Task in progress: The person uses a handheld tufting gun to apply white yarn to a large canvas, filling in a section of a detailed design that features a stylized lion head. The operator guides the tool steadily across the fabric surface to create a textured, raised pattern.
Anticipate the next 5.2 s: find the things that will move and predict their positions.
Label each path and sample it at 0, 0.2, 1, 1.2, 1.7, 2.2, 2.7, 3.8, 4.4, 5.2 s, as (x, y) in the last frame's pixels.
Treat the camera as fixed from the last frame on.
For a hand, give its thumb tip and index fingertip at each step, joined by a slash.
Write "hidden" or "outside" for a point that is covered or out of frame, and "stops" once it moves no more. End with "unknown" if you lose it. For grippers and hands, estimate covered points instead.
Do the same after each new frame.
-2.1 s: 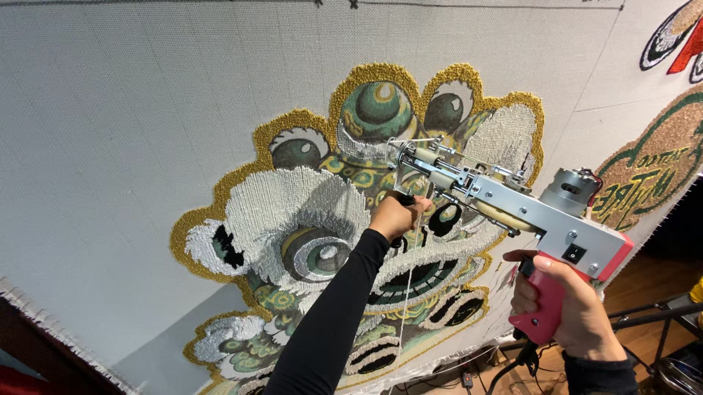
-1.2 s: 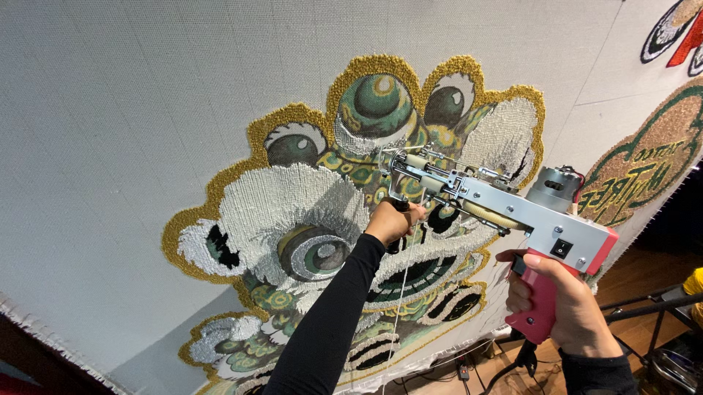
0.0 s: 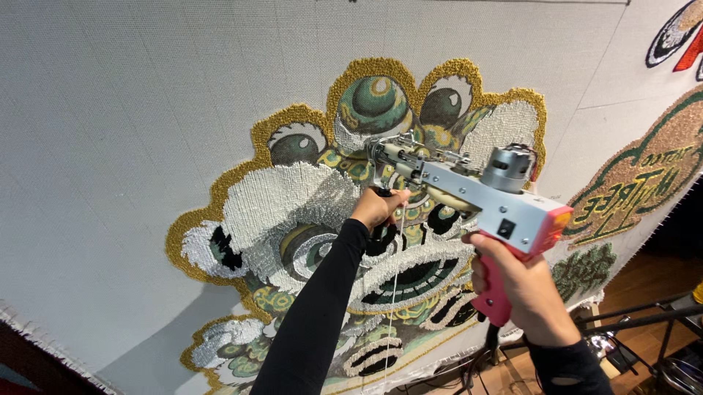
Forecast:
pink and silver tufting gun: (478, 196) (462, 195) (474, 194) (479, 196) (540, 206) (532, 207) (525, 199) (475, 193) (479, 192) (538, 212)
left hand: (409, 193)/(400, 209) (395, 186)/(390, 197) (397, 182)/(391, 196) (400, 184)/(393, 200) (436, 203)/(436, 208) (431, 207)/(431, 211) (426, 210)/(423, 212) (402, 185)/(403, 182) (402, 183)/(403, 180) (433, 207)/(432, 209)
right hand: (479, 241)/(476, 245) (459, 239)/(461, 245) (471, 234)/(469, 242) (475, 239)/(471, 245) (555, 255)/(522, 254) (544, 251)/(512, 254) (537, 244)/(508, 249) (476, 233)/(473, 239) (478, 232)/(477, 242) (553, 260)/(518, 261)

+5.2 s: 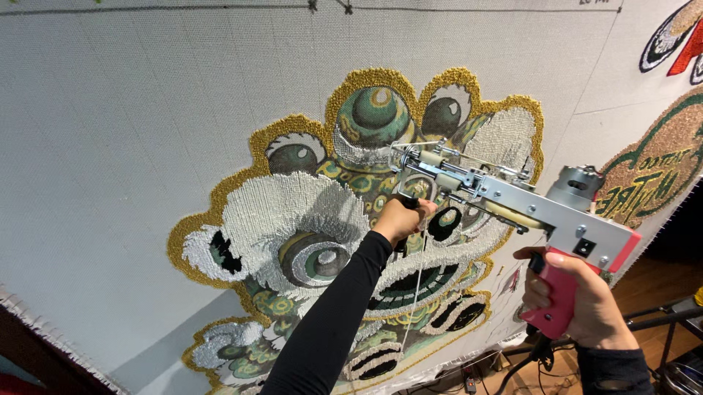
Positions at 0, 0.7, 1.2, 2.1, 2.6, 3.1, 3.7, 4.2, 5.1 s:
pink and silver tufting gun: (538, 211) (528, 206) (514, 195) (477, 190) (480, 189) (493, 197) (564, 213) (544, 208) (516, 195)
left hand: (434, 208)/(434, 210) (428, 211)/(430, 216) (424, 201)/(426, 204) (403, 185)/(407, 187) (406, 183)/(405, 186) (414, 190)/(411, 185) (453, 210)/(452, 211) (438, 214)/(436, 219) (427, 207)/(420, 212)
right hand: (554, 257)/(519, 259) (539, 249)/(514, 253) (520, 239)/(503, 244) (477, 229)/(473, 235) (481, 227)/(474, 237) (495, 237)/(488, 241) (580, 262)/(545, 258) (556, 254)/(524, 255) (524, 238)/(506, 243)

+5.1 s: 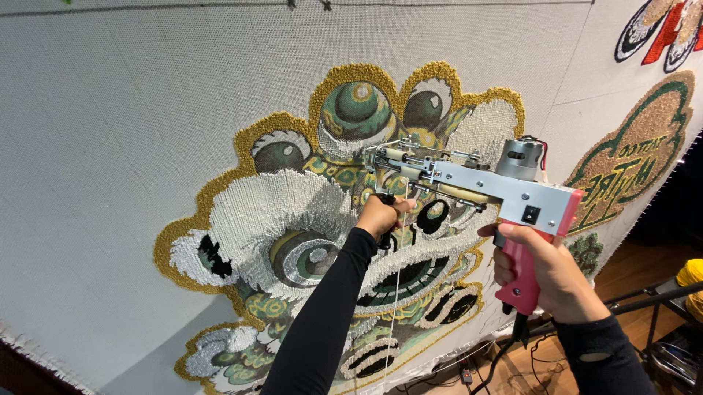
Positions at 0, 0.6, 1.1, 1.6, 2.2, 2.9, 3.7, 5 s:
pink and silver tufting gun: (497, 188) (455, 184) (462, 183) (463, 183) (516, 206) (501, 201) (478, 189) (455, 184)
left hand: (412, 203)/(406, 208) (387, 181)/(383, 197) (390, 177)/(385, 192) (388, 176)/(388, 185) (419, 194)/(422, 197) (411, 202)/(412, 210) (404, 192)/(405, 194) (386, 179)/(387, 184)
right hand: (505, 230)/(488, 235) (453, 226)/(449, 231) (462, 224)/(458, 235) (462, 225)/(458, 236) (522, 253)/(500, 256) (510, 246)/(485, 249) (481, 230)/(467, 237) (454, 223)/(450, 235)

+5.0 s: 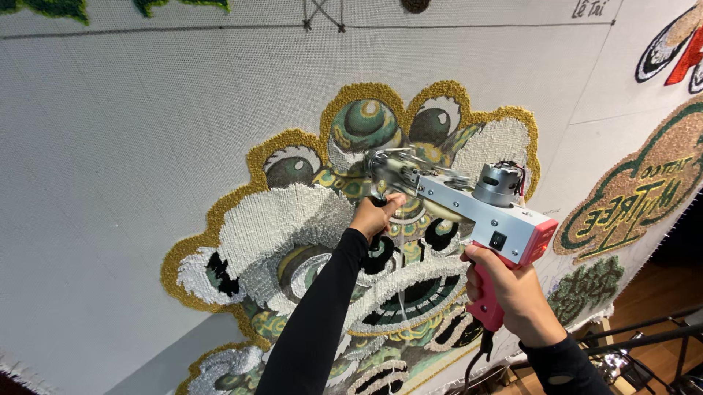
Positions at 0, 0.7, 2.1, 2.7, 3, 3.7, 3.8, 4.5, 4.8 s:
pink and silver tufting gun: (472, 208) (482, 211) (530, 234) (504, 214) (476, 209) (468, 209) (471, 207) (477, 213) (491, 221)
left hand: (401, 200)/(402, 205) (408, 200)/(398, 219) (434, 236)/(434, 239) (421, 224)/(420, 228) (407, 211)/(406, 217) (397, 200)/(396, 202) (398, 198)/(397, 203) (403, 201)/(402, 208) (417, 212)/(411, 201)
right hand: (473, 250)/(468, 262) (482, 254)/(475, 265) (544, 282)/(514, 281) (512, 260)/(492, 265) (477, 253)/(468, 258) (463, 249)/(460, 256) (465, 250)/(461, 256) (472, 254)/(471, 259) (492, 265)/(478, 265)

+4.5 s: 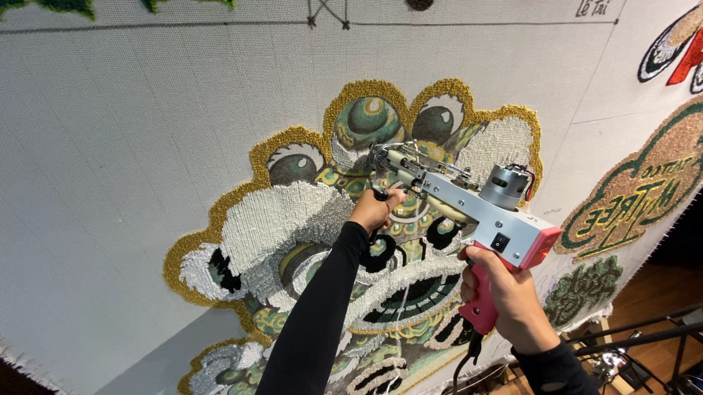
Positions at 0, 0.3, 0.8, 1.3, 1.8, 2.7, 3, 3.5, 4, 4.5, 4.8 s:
pink and silver tufting gun: (477, 208) (491, 216) (547, 233) (535, 230) (525, 223) (494, 204) (477, 200) (481, 202) (482, 205) (542, 229) (552, 232)
left hand: (402, 196)/(401, 203) (416, 207)/(410, 196) (440, 220)/(439, 224) (436, 221)/(433, 231) (430, 224)/(428, 227) (417, 218)/(416, 222) (407, 199)/(405, 209) (402, 193)/(396, 208) (404, 197)/(396, 211) (444, 213)/(447, 217) (446, 218)/(445, 222)
right hand: (472, 250)/(471, 256) (491, 261)/(478, 261) (559, 287)/(524, 282) (545, 282)/(515, 282) (535, 268)/(516, 274) (500, 248)/(482, 253) (478, 245)/(469, 250) (480, 244)/(476, 249) (482, 249)/(474, 252) (553, 281)/(523, 276) (565, 285)/(527, 279)

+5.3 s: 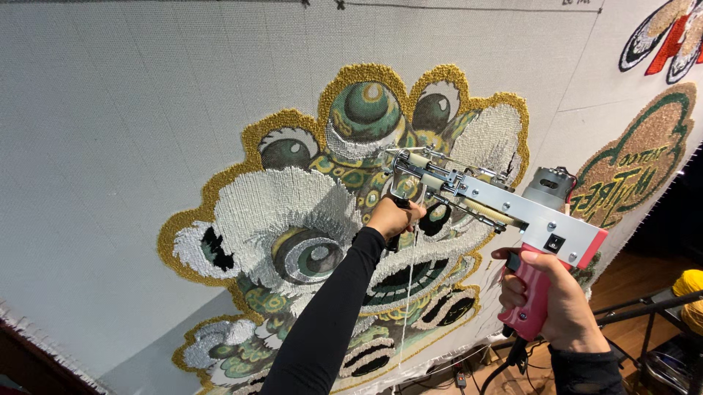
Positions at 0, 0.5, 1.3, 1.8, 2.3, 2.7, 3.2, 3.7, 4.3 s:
pink and silver tufting gun: (518, 210) (512, 201) (467, 193) (469, 194) (471, 194) (470, 192) (470, 193) (480, 194) (536, 214)
left hand: (423, 212)/(419, 216) (421, 211)/(416, 213) (402, 192)/(400, 202) (403, 198)/(398, 203) (403, 199)/(398, 202) (402, 185)/(390, 203) (401, 182)/(393, 198) (406, 184)/(407, 186) (439, 205)/(437, 208)
right hand: (527, 253)/(502, 258) (520, 243)/(494, 249) (467, 234)/(459, 237) (471, 236)/(463, 238) (473, 236)/(461, 239) (472, 235)/(465, 242) (471, 236)/(466, 243) (479, 238)/(474, 242) (548, 263)/(515, 255)

